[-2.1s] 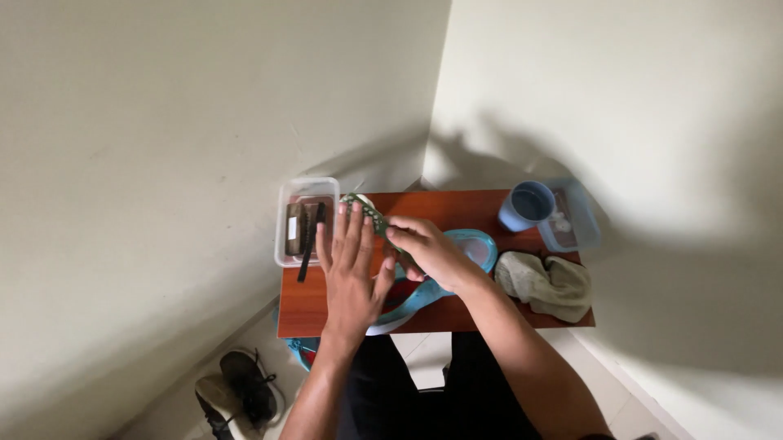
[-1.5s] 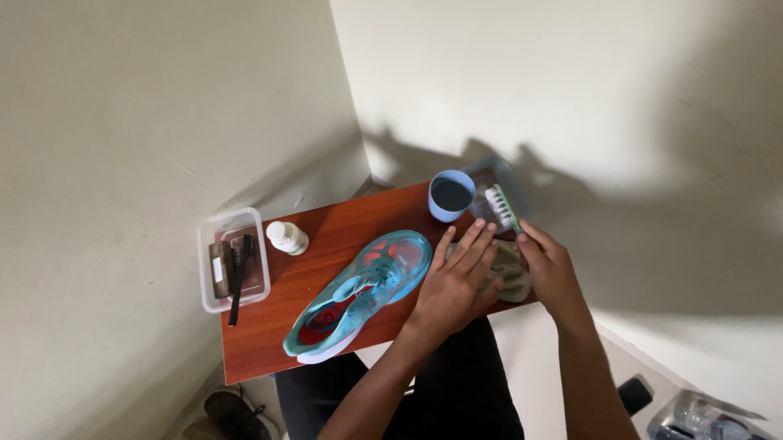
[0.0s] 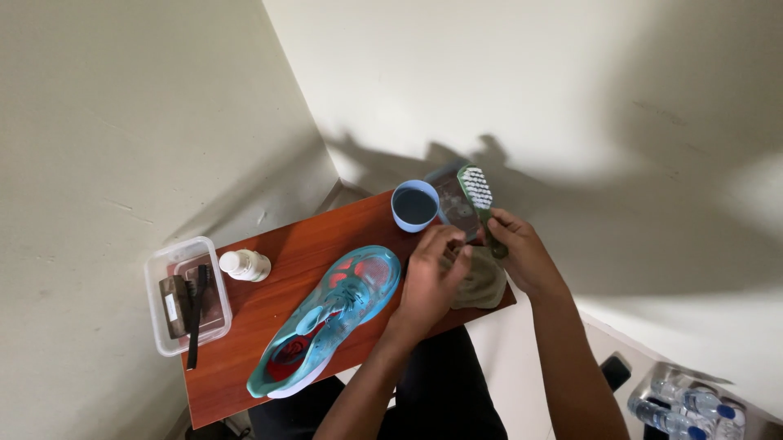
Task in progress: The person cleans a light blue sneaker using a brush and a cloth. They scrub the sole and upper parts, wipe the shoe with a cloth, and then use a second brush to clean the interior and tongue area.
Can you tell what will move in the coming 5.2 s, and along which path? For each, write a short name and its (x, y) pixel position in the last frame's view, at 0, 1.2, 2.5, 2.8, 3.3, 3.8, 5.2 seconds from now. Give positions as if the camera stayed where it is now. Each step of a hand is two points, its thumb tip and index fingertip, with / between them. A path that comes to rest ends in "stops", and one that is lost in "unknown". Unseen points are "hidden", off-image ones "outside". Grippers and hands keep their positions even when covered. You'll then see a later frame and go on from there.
green scrub brush with white bristles: (483, 208) (461, 256) (324, 366) (344, 350) (341, 354) (346, 358) (300, 375)
light blue sneaker: (327, 318) (327, 318) (342, 299) (342, 297) (339, 296) (341, 298) (347, 290)
left hand: (468, 247)/(463, 235) (459, 279)/(430, 236) (325, 384)/(283, 359) (329, 378)/(285, 350) (329, 376)/(287, 364) (329, 376)/(286, 364) (332, 372)/(289, 340)
right hand: (488, 221)/(478, 217) (464, 275)/(453, 274) (323, 363)/(345, 362) (343, 353)/(368, 345) (341, 349)/(366, 358) (349, 349)/(374, 366) (301, 363)/(331, 385)

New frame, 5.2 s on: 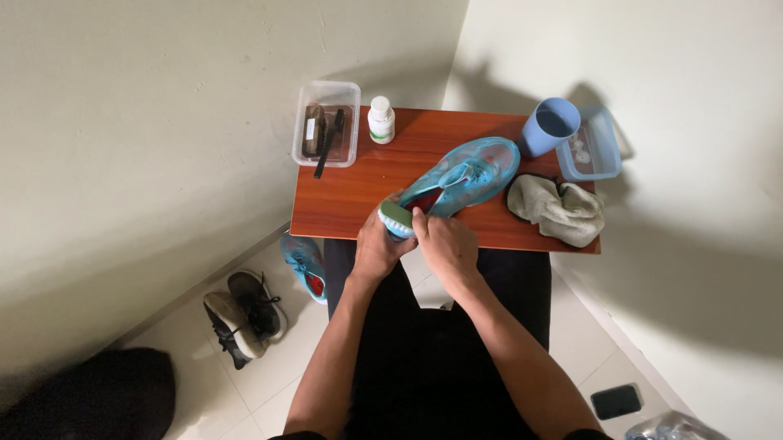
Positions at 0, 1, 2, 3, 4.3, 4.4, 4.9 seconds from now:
green scrub brush with white bristles: (405, 222) (459, 216) (451, 192) (437, 198) (441, 182) (434, 184) (421, 195)
light blue sneaker: (456, 182) (455, 179) (448, 167) (433, 171) stops
left hand: (425, 238)/(401, 195) (428, 237)/(406, 202) (416, 216)/(387, 195) (412, 252)/(371, 204) (407, 243)/(385, 205) stops
right hand: (414, 209)/(422, 246) (464, 207)/(484, 229) (457, 182)/(470, 203) (442, 186)/(461, 204) (445, 165)/(466, 186) (439, 170)/(460, 192) (427, 182)/(451, 201)

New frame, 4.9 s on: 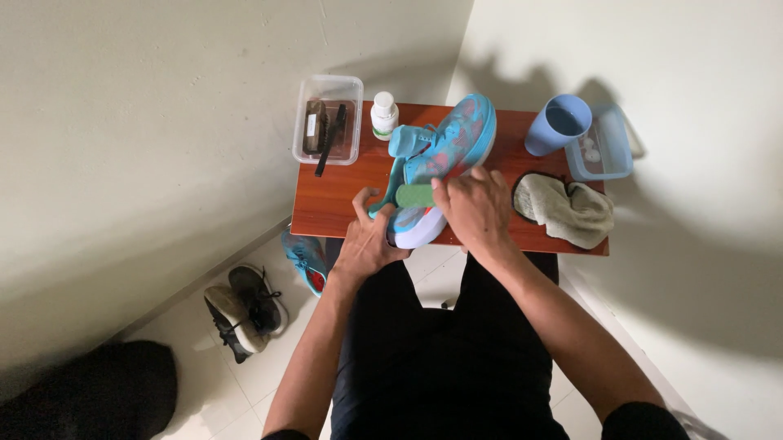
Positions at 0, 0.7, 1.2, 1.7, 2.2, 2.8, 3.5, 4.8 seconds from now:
green scrub brush with white bristles: (426, 196) (459, 188) (446, 200) (478, 174) (432, 193) (435, 205) (469, 179) (438, 211)
light blue sneaker: (436, 166) (427, 169) (438, 174) stops
left hand: (410, 245)/(391, 208) (388, 235)/(394, 211) (408, 230)/(396, 229) (418, 200)/(408, 187) (399, 181)/(402, 173) (397, 193)/(431, 183) (426, 224)/(422, 206) (428, 217)/(423, 219)
right hand: (432, 182)/(456, 202) (466, 181)/(488, 204) (451, 192)/(471, 212) (475, 183)/(475, 185) (438, 197)/(426, 174) (439, 206)/(427, 191) (476, 185)/(463, 180) (444, 201)/(461, 223)

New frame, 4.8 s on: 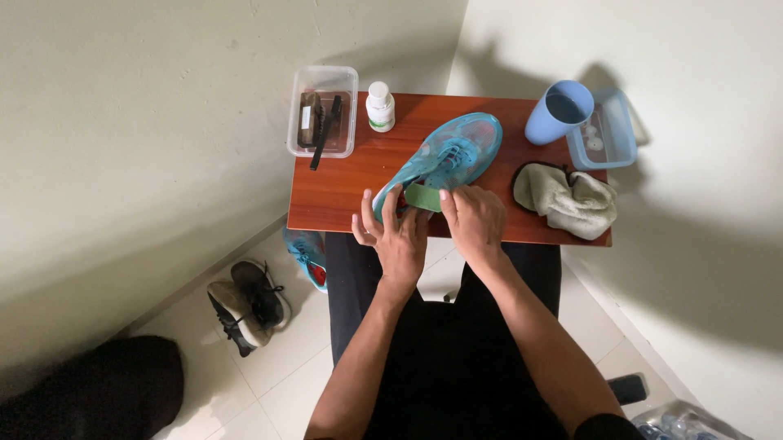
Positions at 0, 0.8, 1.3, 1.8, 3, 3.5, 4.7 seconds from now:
green scrub brush with white bristles: (433, 200) (472, 186) (468, 181) (484, 180) (436, 203) (520, 155) (619, 134)
left hand: (424, 208)/(418, 210) (426, 212)/(422, 212) (426, 211)/(427, 216) (422, 209)/(423, 213) (423, 214)/(411, 200) (492, 201)/(487, 180) (585, 183)/(592, 163)
right hand: (439, 191)/(458, 212) (482, 177)/(498, 204) (478, 170)/(495, 196) (495, 171)/(515, 199) (446, 192)/(459, 222) (529, 170)/(537, 163) (628, 150)/(624, 141)

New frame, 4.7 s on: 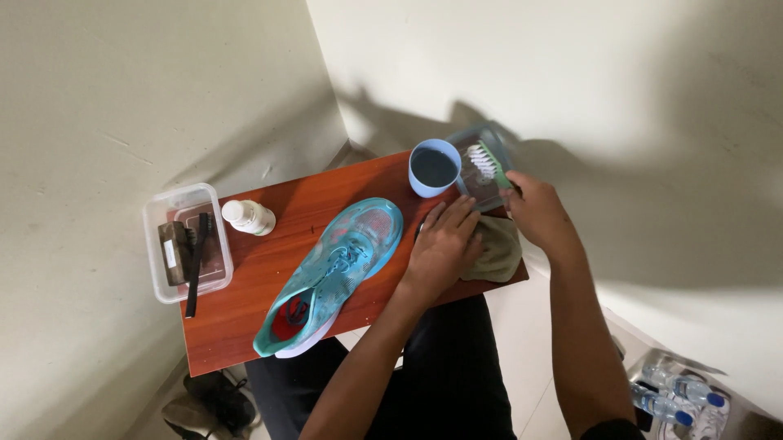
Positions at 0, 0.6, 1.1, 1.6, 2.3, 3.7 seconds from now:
green scrub brush with white bristles: (497, 171) (460, 246) (406, 260) (354, 285) (367, 282) (359, 285)
left hand: (478, 234)/(479, 212) (460, 224)/(452, 232) (407, 305)/(381, 260) (311, 327)/(286, 286) (314, 339)/(295, 285) (310, 335)/(292, 288)
right hand: (508, 189)/(505, 173) (448, 253)/(445, 255) (409, 278)/(405, 277) (353, 283)/(374, 283) (369, 275)/(384, 277) (361, 285)/(379, 268)

